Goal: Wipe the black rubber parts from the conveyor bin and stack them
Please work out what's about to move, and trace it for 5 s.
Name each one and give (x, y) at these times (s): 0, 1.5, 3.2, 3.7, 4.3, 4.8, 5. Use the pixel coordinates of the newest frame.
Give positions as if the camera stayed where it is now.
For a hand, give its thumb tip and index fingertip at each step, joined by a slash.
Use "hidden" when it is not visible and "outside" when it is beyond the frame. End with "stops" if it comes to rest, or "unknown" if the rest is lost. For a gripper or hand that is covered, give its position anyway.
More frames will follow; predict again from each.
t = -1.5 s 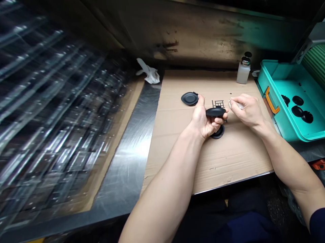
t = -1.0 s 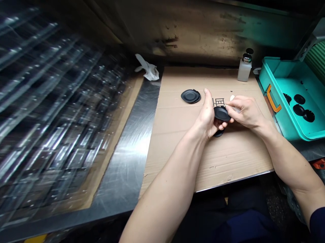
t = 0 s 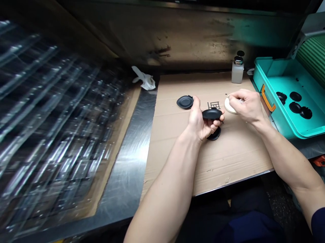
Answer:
black rubber disc: (212, 114) (186, 103) hidden (180, 100) stops
black rubber disc: hidden outside hidden (281, 67) (214, 111) (213, 111) (211, 110)
cream half-round sponge: (229, 105) (229, 105) (229, 105) (229, 105) (221, 107) (219, 104) (216, 104)
small white cloth: (241, 101) hidden hidden hidden (248, 113) stops
left hand: (195, 97)/(223, 109) (194, 102)/(180, 94) outside (296, 65)/(289, 58) (209, 107)/(216, 100) (207, 104)/(216, 99) (208, 104)/(216, 99)
right hand: (230, 100)/(227, 105) (243, 102)/(241, 104) unknown

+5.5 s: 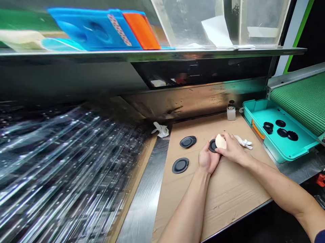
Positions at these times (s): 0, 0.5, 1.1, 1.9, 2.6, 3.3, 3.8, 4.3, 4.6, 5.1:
black rubber disc: (214, 145) (214, 145) (212, 150) (208, 148) (213, 150) (221, 154) (217, 148) (180, 161) (184, 165) (185, 164)
cream half-round sponge: (220, 141) (219, 138) (213, 145) (230, 144) stops
small white cloth: (245, 142) (245, 142) (245, 142) (235, 143) (223, 145) (224, 147) (242, 131) (242, 132) hidden hidden
left hand: (209, 140)/(216, 135) (210, 141)/(216, 135) (209, 143)/(217, 136) (200, 144)/(207, 138) (208, 144)/(222, 143) (218, 140)/(226, 145) (211, 142)/(202, 134) (178, 151)/(182, 156) (182, 157)/(181, 159) (270, 123)/(265, 118)
right hand: (217, 150)/(219, 137) (215, 145)/(216, 139) (215, 148)/(214, 143) (231, 135)/(233, 133) (221, 142)/(221, 148) (222, 147)/(225, 151) (241, 130)/(242, 133) (241, 132)/(242, 133) (241, 133)/(241, 134) unknown

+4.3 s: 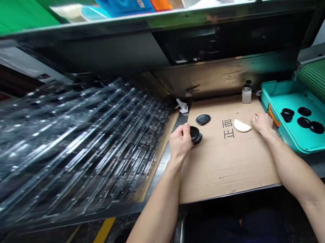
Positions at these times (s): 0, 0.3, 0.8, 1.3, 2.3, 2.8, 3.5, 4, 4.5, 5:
black rubber disc: (194, 134) (198, 139) stops
black rubber disc: (288, 113) (288, 113) (288, 113) (269, 106) (224, 125) (225, 126) (224, 127) (218, 125) (223, 127) (230, 133)
cream half-round sponge: (242, 126) (242, 126) (242, 126) (242, 126) (222, 128) (230, 121) (229, 125) (239, 122) stops
small white cloth: (255, 117) hidden hidden hidden (257, 124) (257, 124) (257, 124) (257, 124) (238, 117) hidden
left hand: (193, 125)/(197, 131) (198, 132)/(197, 134) (291, 111)/(286, 106) (270, 97)/(274, 98) (220, 122)/(227, 118) (221, 122)/(227, 120) (222, 122)/(227, 121) (211, 120)/(218, 119) (218, 119)/(228, 120) (224, 119)/(232, 133)

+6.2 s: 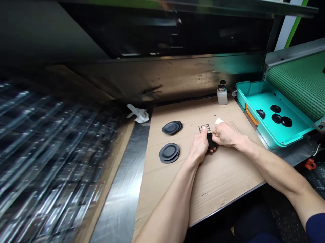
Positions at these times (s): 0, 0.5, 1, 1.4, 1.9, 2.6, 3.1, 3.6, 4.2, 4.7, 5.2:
black rubber disc: (171, 128) (171, 128) (171, 128) (171, 128) (171, 128) (171, 128) (171, 128) (171, 128) (177, 127) outside (237, 211)
black rubber disc: (176, 127) (176, 127) (176, 127) (176, 127) (176, 127) (176, 127) (176, 127) (176, 127) (178, 129) outside (238, 213)
black rubber disc: (211, 141) (201, 133) (200, 130) (203, 131) (200, 131) (193, 160) (192, 155) (165, 125) (176, 125) outside (236, 209)
cream half-round sponge: (219, 122) (219, 122) (220, 122) (206, 125) (216, 120) (218, 127) (221, 129) stops
small white cloth: hidden (221, 124) (243, 123) stops
left hand: (205, 125)/(215, 134) (195, 129)/(207, 127) (189, 124)/(201, 120) (200, 125)/(210, 120) (193, 121)/(200, 121) (206, 163)/(179, 147) (208, 160)/(172, 148) (170, 118)/(169, 121) (189, 133)/(182, 125) outside/(245, 223) (231, 203)/(236, 198)
right hand: (215, 133)/(217, 136) (217, 121)/(218, 125) (221, 126)/(222, 120) (207, 129)/(207, 127) (215, 125)/(214, 123) (219, 123)/(223, 116) (228, 115)/(227, 115) (229, 120)/(229, 120) (225, 118)/(223, 117) unknown

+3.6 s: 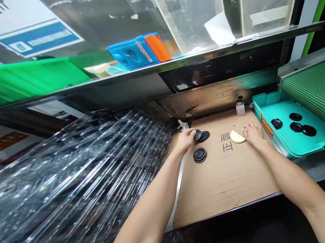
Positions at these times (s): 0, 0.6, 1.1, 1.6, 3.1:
black rubber disc: (203, 136) (204, 136) outside (254, 224) (249, 229)
black rubber disc: (206, 135) (205, 138) outside (255, 227) (250, 231)
black rubber disc: (197, 135) (204, 135) outside (253, 221) (249, 226)
left hand: (200, 129)/(199, 132) (212, 141)/(208, 135) outside/(257, 232) (249, 213)/(253, 210) (249, 217)/(248, 210)
right hand: (245, 130)/(245, 130) (238, 129)/(237, 127) unknown

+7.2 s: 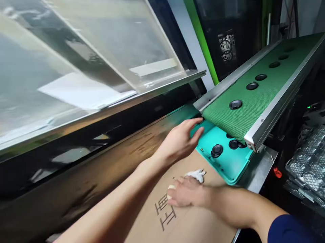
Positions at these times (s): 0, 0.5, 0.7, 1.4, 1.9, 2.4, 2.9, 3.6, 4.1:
black rubber disc: (236, 105) (214, 111) (154, 171) (148, 215) (156, 212) (154, 213) (156, 210) (160, 209) (162, 211)
cream half-round sponge: (172, 191) (172, 195) (172, 197) (155, 204) (156, 198) (161, 200) (155, 198) (163, 201) (159, 197)
left hand: (205, 130)/(205, 122) (216, 111)/(210, 109) (166, 162)/(159, 157) (145, 209)/(149, 204) (152, 207)/(158, 196) (150, 207)/(157, 195) (151, 207)/(159, 194) (155, 205)/(161, 194) (156, 205)/(163, 192)
right hand: (164, 206)/(172, 195) (168, 206)/(173, 197) (168, 209)/(174, 196) (160, 209)/(159, 198) (158, 213)/(159, 204) (162, 208)/(165, 193) (158, 205)/(163, 198) (166, 201)/(169, 196) (162, 202)/(168, 194)

